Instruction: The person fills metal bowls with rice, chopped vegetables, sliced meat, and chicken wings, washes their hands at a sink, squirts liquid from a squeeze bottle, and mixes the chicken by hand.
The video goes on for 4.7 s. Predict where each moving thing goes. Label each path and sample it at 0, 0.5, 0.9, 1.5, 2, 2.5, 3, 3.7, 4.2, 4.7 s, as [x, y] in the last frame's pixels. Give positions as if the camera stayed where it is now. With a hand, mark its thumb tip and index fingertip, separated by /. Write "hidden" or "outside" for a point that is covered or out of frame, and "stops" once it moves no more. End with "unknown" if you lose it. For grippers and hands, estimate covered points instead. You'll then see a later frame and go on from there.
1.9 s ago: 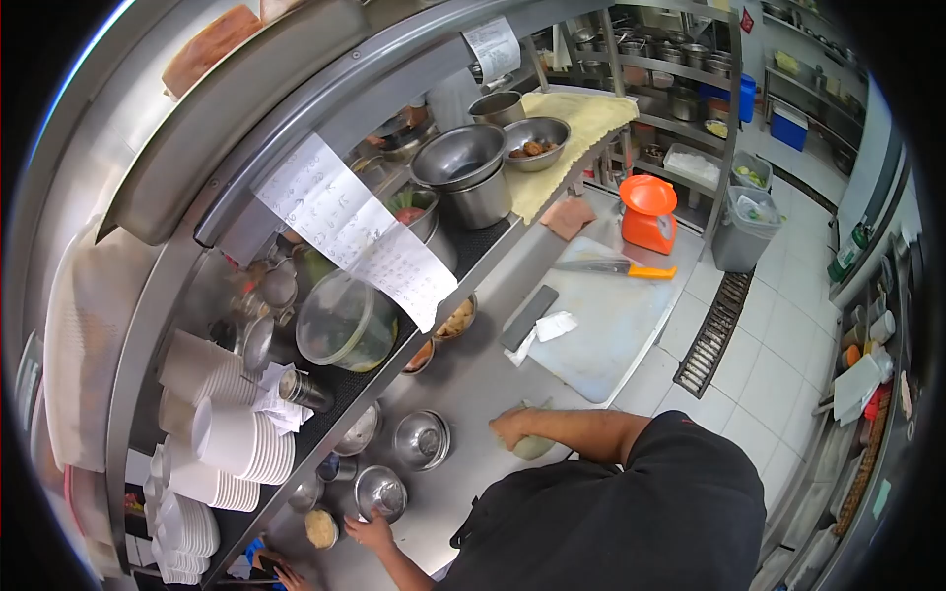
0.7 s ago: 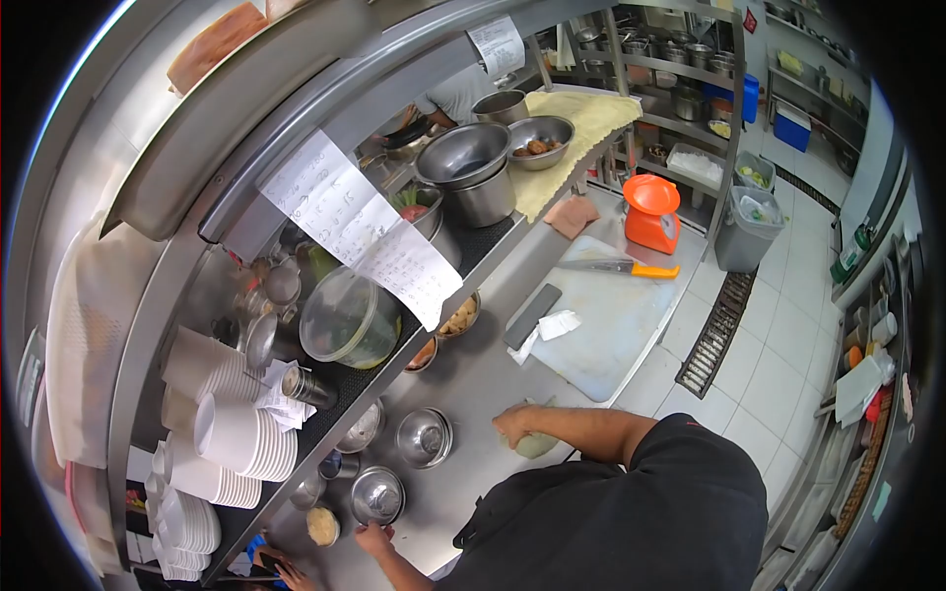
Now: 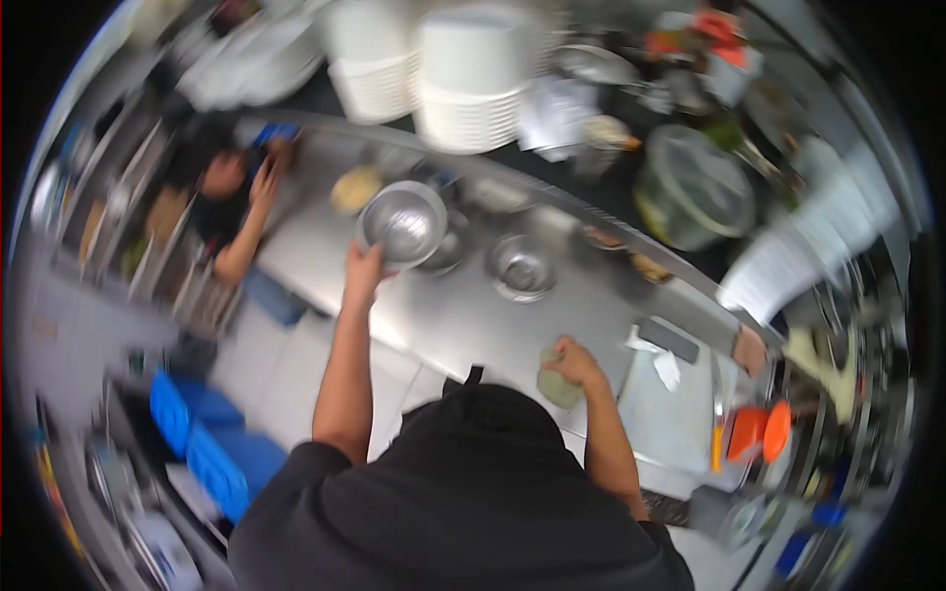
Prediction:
steel bowl for rice: [402, 225] [381, 343] [331, 356] [328, 392] [315, 371] [294, 336] hidden hidden [312, 286] [306, 286]
left hand: [381, 244]/[376, 239] [357, 362]/[357, 361] [313, 370]/[314, 364] [318, 409]/[314, 396] [311, 385]/[301, 376] [285, 339]/[283, 334] [324, 271]/[320, 264] [345, 273]/[347, 266] [296, 282]/[294, 277] [293, 286]/[288, 280]
right hand: [545, 367]/[558, 352] [535, 364]/[550, 349] [363, 364]/[380, 360] [329, 412]/[328, 407] [338, 290]/[347, 285] [368, 260]/[370, 261] [358, 264]/[364, 262] [343, 276]/[352, 269] [337, 307]/[344, 291] [355, 272]/[357, 263]

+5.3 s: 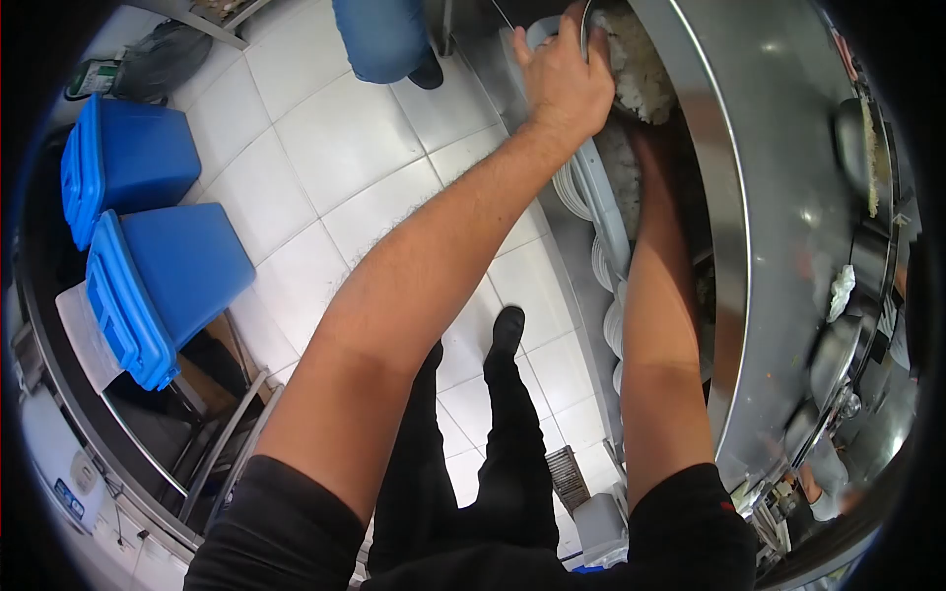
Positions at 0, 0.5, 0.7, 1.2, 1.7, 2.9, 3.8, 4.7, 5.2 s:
steel bowl for rice: [628, 62] [646, 122] [648, 120] [639, 198] [642, 427] [715, 586] [718, 572] outside [706, 590]
left hand: [601, 41]/[576, 11] [637, 91]/[602, 57] [642, 119]/[615, 85] [612, 147]/[590, 128] [586, 360]/[580, 314] [725, 583]/[723, 577] [731, 570]/[731, 564] [698, 590]/[698, 589] [711, 580]/[710, 575]
right hand: [645, 99]/[651, 89] [689, 136]/[691, 122] [655, 130]/[645, 120] [704, 198]/[704, 175] [609, 414]/[639, 355] outside [576, 571]/[574, 569] outside outside

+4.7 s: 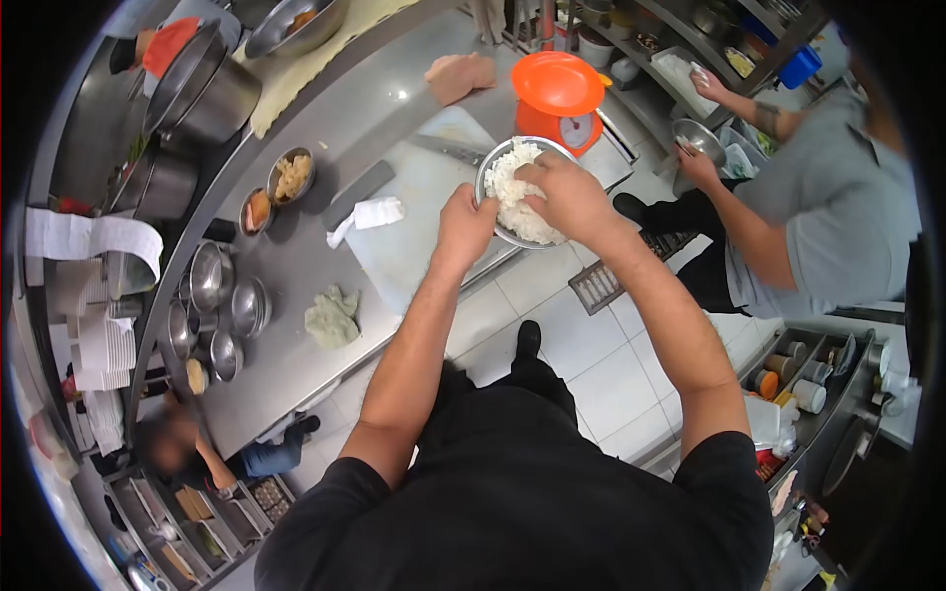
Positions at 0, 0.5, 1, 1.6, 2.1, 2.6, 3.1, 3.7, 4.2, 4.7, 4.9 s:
steel bowl for rice: [528, 192] [475, 190] [440, 160] [404, 100] [386, 72] [386, 72] [386, 72] [386, 72] hidden hidden hidden
green cleaning cloth: [333, 316] [333, 316] [333, 316] [333, 316] [333, 316] [333, 316] [333, 316] [333, 316] [325, 319] [316, 278] [321, 287]
small steel bowl: [248, 307] [248, 307] [248, 307] [248, 307] [248, 307] [248, 307] [248, 307] [248, 307] [246, 304] [221, 342] [243, 405]
handful of white rice: hidden [499, 158] [446, 140] [449, 98] [373, 238] [311, 453] hidden hidden hidden hidden hidden
left hand: [490, 203]/[483, 211] [445, 205]/[440, 212] [414, 170]/[412, 174] [381, 88]/[385, 87] [359, 218]/[394, 205] [357, 446]/[361, 440] [355, 492]/[360, 490] [221, 389]/[222, 384] [238, 315]/[229, 315] [216, 366]/[216, 364] [245, 421]/[244, 415]
right hand: [531, 202]/[524, 177] [484, 153]/[484, 148] [431, 153]/[435, 144] [454, 88]/[449, 83] [375, 228]/[365, 215] [303, 452]/[304, 451] [275, 409]/[277, 407] [289, 424]/[289, 419] [323, 356]/[310, 339] [323, 295]/[323, 276] [328, 297]/[317, 275]

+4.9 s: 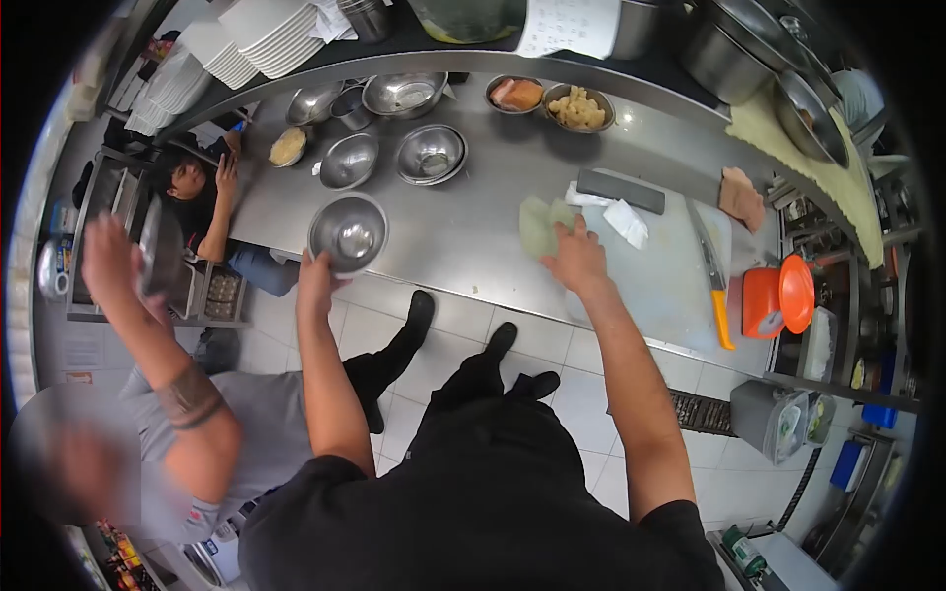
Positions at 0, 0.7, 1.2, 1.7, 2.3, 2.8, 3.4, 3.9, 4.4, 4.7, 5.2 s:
small steel bowl: [349, 233] [413, 234] [618, 293] [801, 406] [824, 401] [828, 427] [832, 428] [830, 431] [833, 367] [830, 324] [831, 310]
steel bowl for vegetables: [430, 154] [434, 154] [586, 259] [797, 391] [827, 399] [828, 423] [834, 421] [835, 427] [823, 372] [834, 322] [836, 310]
left hand: [332, 248]/[330, 239] [386, 235]/[396, 242] [613, 272]/[613, 270] [812, 395]/[807, 397] [833, 387]/[828, 385] [836, 417]/[832, 416] [837, 422]/[834, 425] [838, 426]/[836, 426] [822, 373]/[819, 369] [835, 318]/[831, 314] [835, 303]/[831, 298]
right hand: [550, 245]/[561, 219] [432, 160]/[435, 158] [725, 365]/[740, 343] [830, 487]/[837, 482] [862, 388]/[868, 380] [858, 379]/[858, 374] [872, 400]/[871, 393] [857, 431]/[856, 428] [849, 383]/[848, 374] [879, 325]/[879, 324] [874, 319]/[875, 313]

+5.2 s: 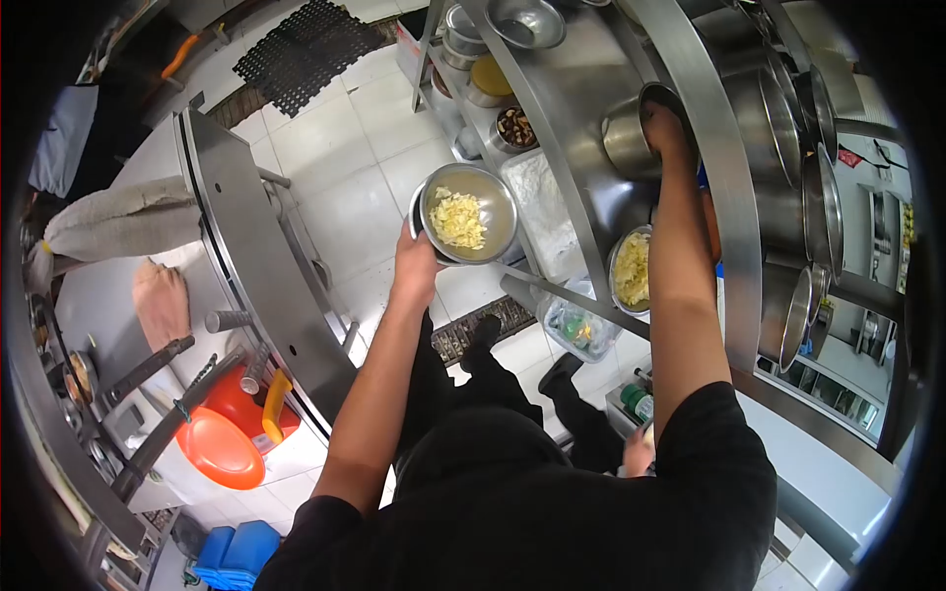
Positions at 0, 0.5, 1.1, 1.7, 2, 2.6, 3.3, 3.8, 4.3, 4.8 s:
small steel bowl: [455, 219] [532, 165] [508, 306] [379, 503] [319, 531] [337, 528] [339, 510] [311, 485] [462, 434] [611, 372]
steel bowl for vegetables: [467, 213] [550, 161] [529, 292] [389, 492] [233, 524] [111, 349] [111, 349] [111, 349] [111, 349] hidden
left hand: [434, 222]/[434, 206] [505, 168]/[505, 149] [494, 316]/[492, 286] [373, 516]/[358, 503] [330, 544]/[320, 535] [342, 538]/[337, 532] [334, 519]/[331, 510] [305, 497]/[295, 486] [451, 448]/[449, 434] [610, 374]/[604, 360]
right hand: [648, 115]/[649, 101] [675, 126]/[687, 117] [551, 335]/[540, 313] [409, 498]/[416, 485] [245, 534]/[253, 533] [120, 406]/[123, 400] [323, 490]/[304, 470] [476, 479]/[469, 456] [697, 587]/[691, 583] [754, 585]/[749, 587]

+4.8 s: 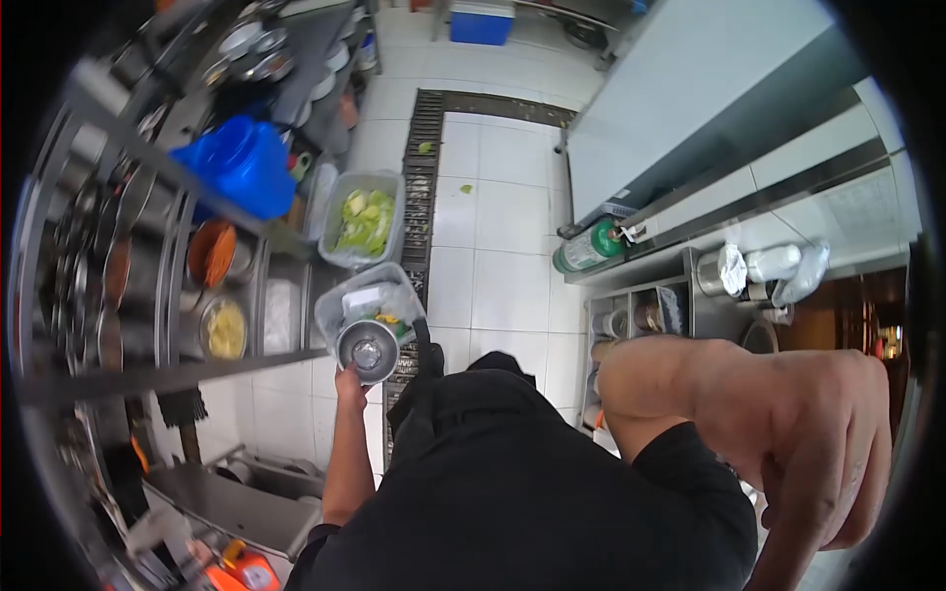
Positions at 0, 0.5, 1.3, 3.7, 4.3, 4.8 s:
small steel bowl: [367, 352] [406, 209] [409, 151] [680, 63] [699, 96] [697, 94]
glass refrigerator door: hidden hidden hidden [700, 73] outside outside
left hand: [353, 360]/[349, 354] [393, 211]/[386, 210] [394, 145]/[391, 153] [683, 59]/[680, 62] [705, 94]/[703, 99] [704, 94]/[703, 101]
right hand: [810, 514]/[805, 509] [785, 86]/[802, 100] outside [769, 40]/[769, 40] outside outside

